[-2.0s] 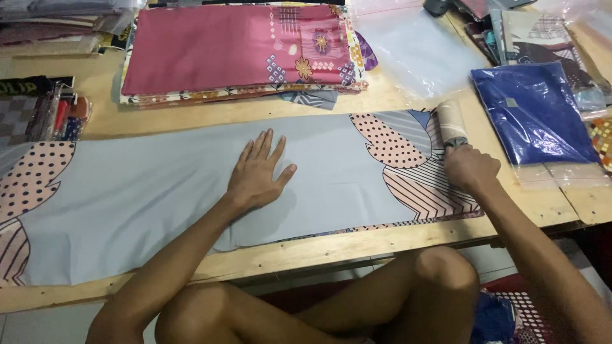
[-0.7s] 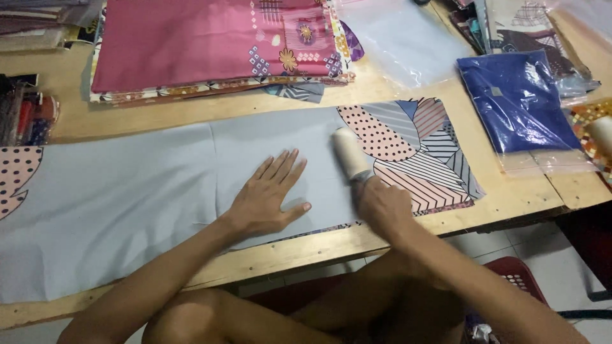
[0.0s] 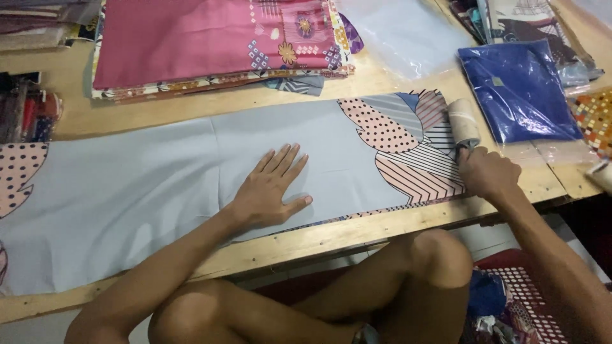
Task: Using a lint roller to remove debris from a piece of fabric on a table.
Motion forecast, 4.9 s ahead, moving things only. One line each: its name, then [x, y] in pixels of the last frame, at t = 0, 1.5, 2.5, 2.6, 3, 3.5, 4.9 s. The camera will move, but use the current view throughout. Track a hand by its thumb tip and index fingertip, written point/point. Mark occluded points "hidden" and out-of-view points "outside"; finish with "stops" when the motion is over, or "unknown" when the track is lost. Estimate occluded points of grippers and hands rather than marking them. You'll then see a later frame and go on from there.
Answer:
lint roller with cream roll: [464, 124] [426, 148] [348, 182] [353, 182] [382, 167] [388, 166] [383, 161]
left hand: [308, 199]/[304, 156] [311, 209]/[306, 162] [307, 211]/[301, 158] [307, 211]/[301, 159] [306, 210]/[301, 163] [307, 210]/[302, 163] [307, 203]/[301, 156]
right hand: [462, 151]/[476, 170] [437, 183]/[453, 191] [359, 214]/[377, 229] [360, 213]/[377, 227] [393, 205]/[411, 212] [405, 195]/[423, 206] [396, 207]/[411, 205]

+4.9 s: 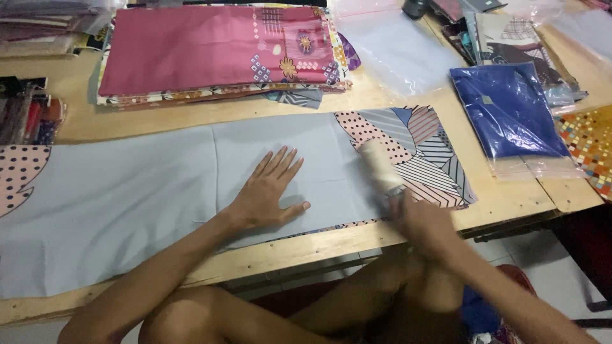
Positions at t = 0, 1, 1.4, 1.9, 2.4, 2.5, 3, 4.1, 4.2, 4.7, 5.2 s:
lint roller with cream roll: [381, 167] [453, 151] [476, 149] [340, 165] [382, 147] [405, 140] [437, 127] [331, 116] [350, 113] [419, 105] [397, 106]
left hand: [308, 205]/[302, 160] [312, 201]/[304, 157] [310, 204]/[304, 158] [313, 194]/[299, 150] [312, 197]/[303, 154] [312, 197]/[303, 155] [308, 196]/[299, 157] [268, 148]/[247, 125] [269, 149]/[247, 125] [269, 149]/[248, 124] [255, 135]/[244, 121]
right hand: [394, 211]/[408, 210] [458, 180]/[472, 195] [478, 176]/[492, 196] [358, 202]/[373, 204] [394, 179]/[406, 187] [415, 171]/[426, 183] [436, 160]/[446, 172] [340, 148]/[350, 157] [361, 142]/[369, 153] [419, 131]/[426, 145] [397, 137]/[406, 148]

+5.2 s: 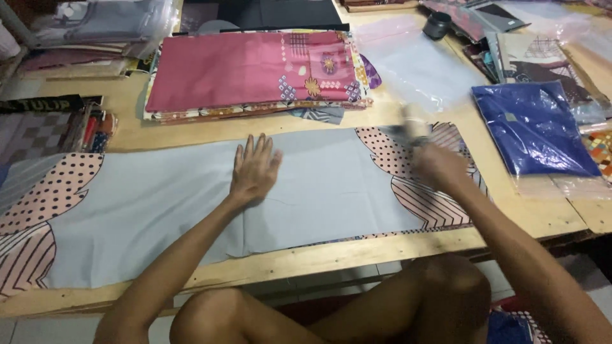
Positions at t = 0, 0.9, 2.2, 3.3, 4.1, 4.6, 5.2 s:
lint roller with cream roll: [415, 125] [268, 143] [362, 120] [316, 146] [439, 127] [345, 148] [268, 201]
left hand: [278, 150]/[269, 137] [267, 151]/[254, 139] [277, 155]/[262, 138] [277, 158]/[262, 140] [278, 160]/[262, 140] [272, 154]/[260, 141] [257, 147]/[261, 138]
right hand: [416, 154]/[425, 166] [272, 180]/[282, 186] [370, 153]/[379, 160] [323, 172]/[335, 183] [439, 153]/[448, 167] [356, 190]/[364, 183] [273, 235]/[286, 245]

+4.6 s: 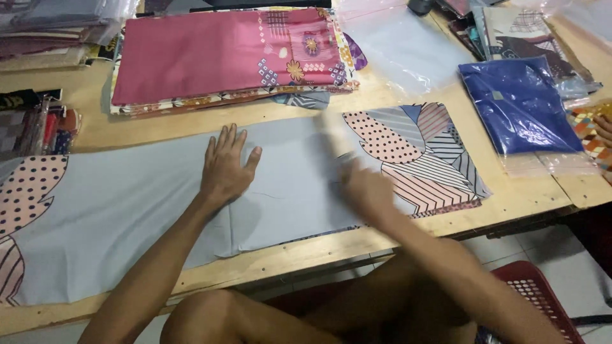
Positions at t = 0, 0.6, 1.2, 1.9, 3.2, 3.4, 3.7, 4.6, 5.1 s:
lint roller with cream roll: [336, 136] [258, 195] [260, 194] [362, 161] [362, 174] [364, 178] [372, 176] [439, 154] [482, 146]
left hand: [259, 146]/[245, 131] [243, 139]/[247, 129] [252, 182]/[241, 154] [258, 181]/[253, 159] [334, 194]/[329, 155] [354, 199]/[346, 158] [357, 200]/[352, 163] stops
right hand: [348, 179]/[356, 172] [265, 231]/[279, 240] [268, 229]/[281, 237] [370, 195]/[386, 205] [375, 209]/[388, 215] [371, 214]/[386, 223] [380, 206]/[395, 220] [447, 184]/[459, 198] [481, 176]/[497, 184]

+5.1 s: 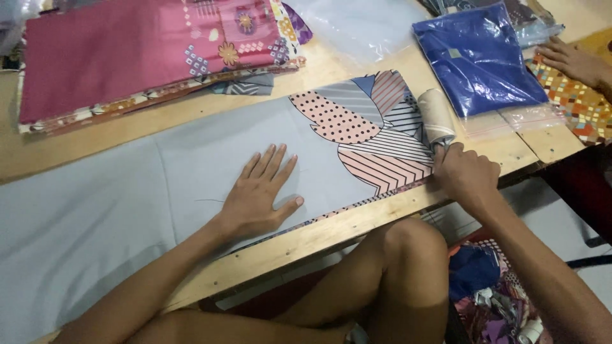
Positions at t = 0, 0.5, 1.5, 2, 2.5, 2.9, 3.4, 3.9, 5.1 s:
lint roller with cream roll: [436, 118] [285, 134] [392, 81] [405, 73] [214, 126] [169, 152] [213, 130] [308, 96] [183, 152]
left hand: [300, 198]/[294, 160] [268, 175]/[245, 143] [274, 170]/[250, 136] [264, 174]/[245, 143] [163, 166]/[146, 141] [156, 170]/[149, 142] [162, 166]/[152, 140] [166, 160]/[155, 137] [138, 163]/[126, 138]
right hand: [437, 152]/[456, 157] [302, 168]/[326, 174] [398, 109]/[416, 119] [406, 101]/[420, 114] [234, 156]/[249, 168] [183, 190]/[203, 197] [228, 167]/[241, 168] [327, 132]/[333, 140] [206, 188]/[225, 191]

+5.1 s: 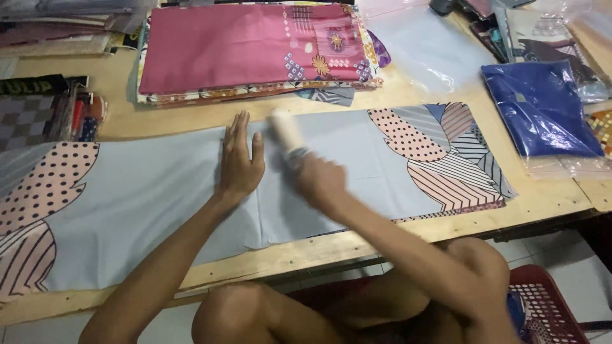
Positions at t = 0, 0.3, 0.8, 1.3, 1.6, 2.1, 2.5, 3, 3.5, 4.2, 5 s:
lint roller with cream roll: [288, 134] [268, 144] [323, 128] [399, 112] [438, 113] [461, 104] [312, 169] [293, 204] [354, 175] [467, 150] [483, 88]
left hand: [258, 135]/[249, 113] [266, 142]/[248, 118] [281, 154]/[268, 133] [283, 153]/[269, 134] [285, 152]/[270, 133] [282, 155]/[269, 129] [279, 154]/[259, 121] [287, 164]/[273, 137] [307, 197]/[304, 166] stops
right hand: [302, 167]/[312, 175] [275, 178]/[288, 189] [331, 162]/[340, 172] [403, 141]/[409, 159] [439, 139]/[445, 156] [455, 134]/[465, 154] [329, 203]/[345, 211] [297, 236]/[314, 249] [355, 211]/[373, 226] [472, 180]/[485, 201] [485, 114]/[501, 130]

